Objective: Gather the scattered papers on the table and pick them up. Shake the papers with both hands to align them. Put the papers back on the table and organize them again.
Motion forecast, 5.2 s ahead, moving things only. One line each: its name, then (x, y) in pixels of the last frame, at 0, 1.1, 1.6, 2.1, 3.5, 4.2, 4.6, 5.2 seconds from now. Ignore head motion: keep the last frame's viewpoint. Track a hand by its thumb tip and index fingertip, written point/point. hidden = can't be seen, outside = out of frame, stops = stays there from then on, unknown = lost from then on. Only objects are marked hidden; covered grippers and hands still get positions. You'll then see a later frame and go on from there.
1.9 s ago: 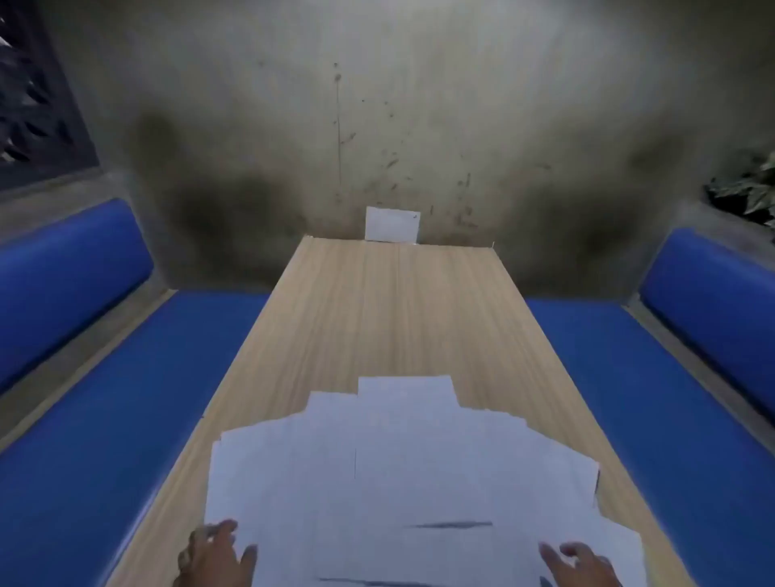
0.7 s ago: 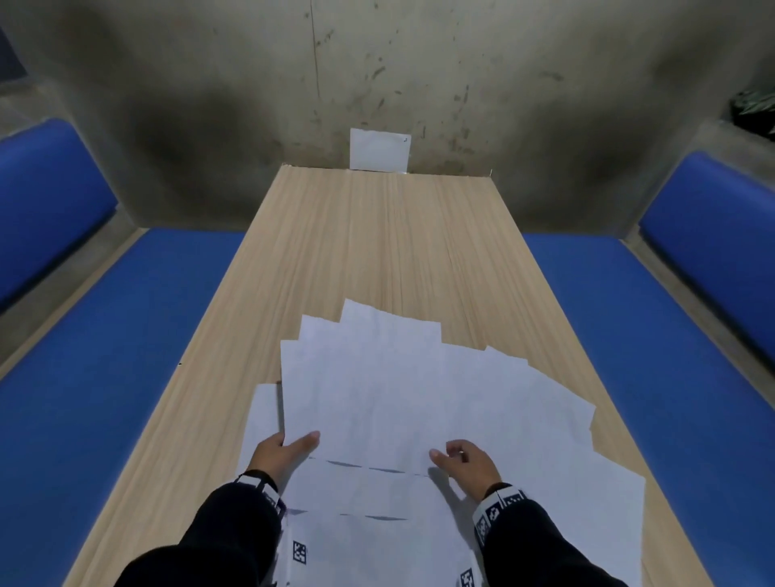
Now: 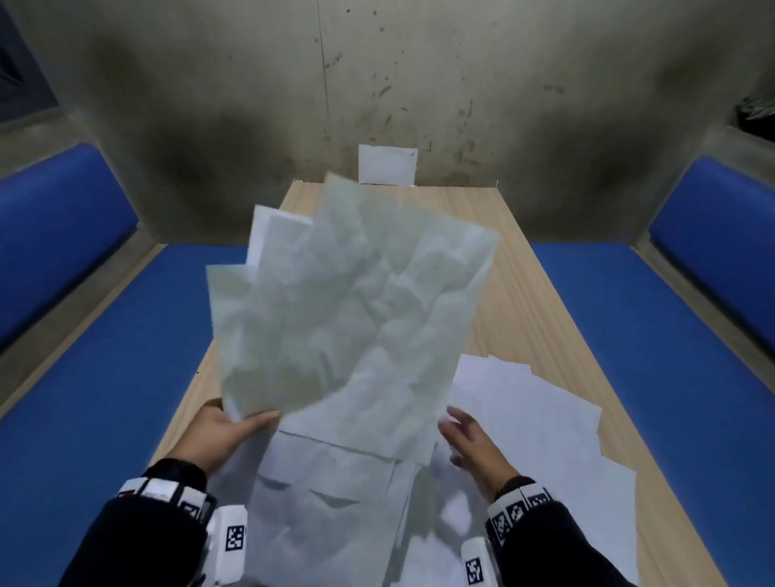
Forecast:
stack of white paper sheets: (351, 333) (370, 282) (382, 406) (372, 395) (394, 458) (428, 471) (419, 464) (417, 459)
left hand: (292, 409)/(277, 402) (335, 388)/(314, 363) (338, 406)/(331, 387) (318, 411)/(312, 380) (294, 430)/(290, 407) (339, 476)/(331, 465) (359, 483)/(343, 483) (366, 498)/(359, 476)
right hand: (434, 417)/(440, 407) (445, 363)/(440, 331) (437, 399)/(439, 361) (451, 359)/(440, 341) (535, 457)/(552, 451) (502, 487)/(533, 471) (487, 502)/(502, 477) (454, 501)/(456, 481)

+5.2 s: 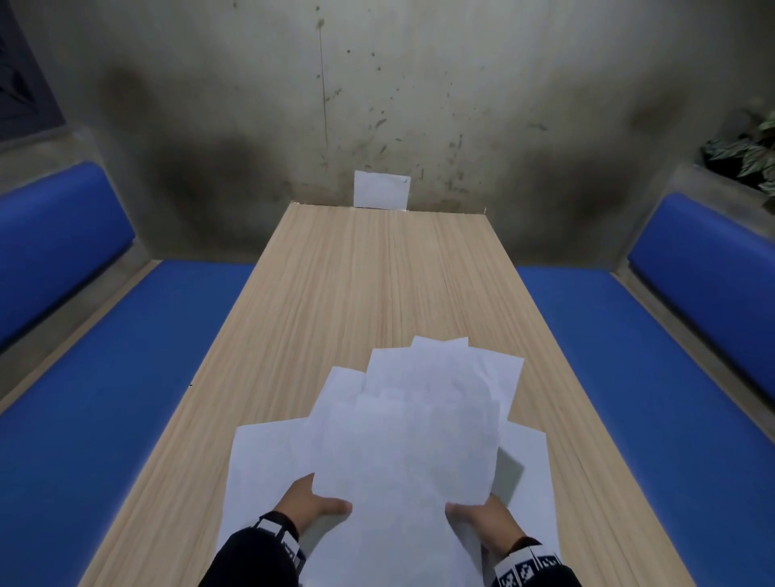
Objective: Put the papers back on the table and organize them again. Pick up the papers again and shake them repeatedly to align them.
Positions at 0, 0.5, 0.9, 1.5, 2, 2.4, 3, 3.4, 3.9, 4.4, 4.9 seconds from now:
stack of white paper sheets: (406, 472) (387, 416) (411, 394) (408, 383) (392, 429) (390, 415) (390, 412) (385, 486) (382, 487) (388, 484) (368, 450)
left hand: (355, 509)/(349, 488) (335, 444)/(334, 408) (344, 456)/(340, 405) (339, 418)/(338, 397) (345, 434)/(340, 388) (328, 411)/(319, 376) (338, 435)/(329, 415) (272, 479)/(261, 466) (290, 478)/(285, 467) (277, 480)/(260, 469) (268, 428)/(268, 406)
right hand: (440, 512)/(443, 492) (454, 424)/(453, 412) (465, 438)/(460, 421) (467, 421)/(469, 407) (441, 428)/(448, 387) (457, 413)/(454, 390) (443, 456)/(437, 423) (507, 484)/(527, 487) (483, 498)/(499, 492) (499, 508)/(504, 497) (506, 504)/(500, 500)

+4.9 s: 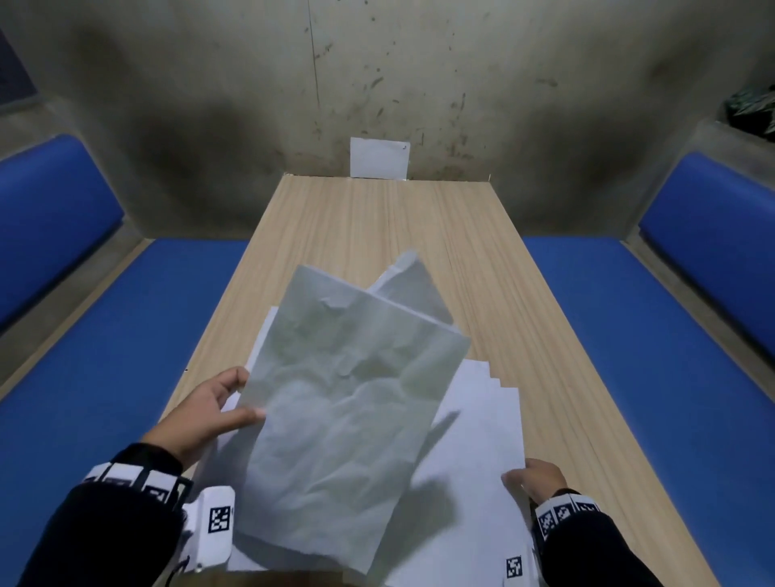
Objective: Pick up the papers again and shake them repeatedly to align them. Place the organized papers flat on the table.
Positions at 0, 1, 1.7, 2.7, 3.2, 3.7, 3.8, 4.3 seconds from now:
stack of white paper sheets: (369, 436) (416, 451) (401, 400) (387, 411) (386, 368) (393, 394) (396, 386) (386, 412)
left hand: (261, 421)/(262, 395) (361, 449)/(357, 432) (345, 410)/(328, 349) (291, 343)/(300, 336) (286, 368)/(278, 354) (318, 437)/(302, 414) (318, 427)/(303, 405) (313, 406)/(256, 359)
right hand: (513, 484)/(507, 480) (444, 470)/(452, 455) (448, 410)/(455, 365) (476, 393)/(516, 332) (478, 375)/(486, 367) (447, 422)/(458, 408) (453, 418)/(460, 406) (463, 407)/(462, 406)

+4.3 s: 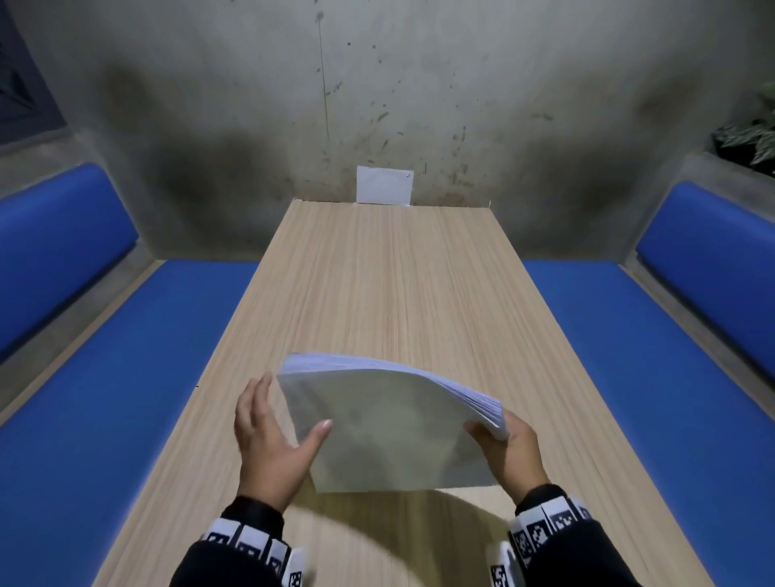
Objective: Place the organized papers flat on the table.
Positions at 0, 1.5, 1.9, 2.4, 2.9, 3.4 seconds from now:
stack of white paper sheets: (394, 426) (405, 423) (408, 407) (401, 474) (400, 513) (399, 514)
left hand: (324, 419)/(270, 373) (351, 431)/(323, 399) (353, 437)/(351, 430) (341, 486)/(319, 474) (347, 528)/(322, 514) (350, 526)/(323, 511)
right hand: (468, 422)/(467, 421) (449, 437)/(459, 410) (462, 456)/(451, 438) (464, 510)/(462, 480) (469, 539)/(467, 516) (448, 539)/(470, 523)

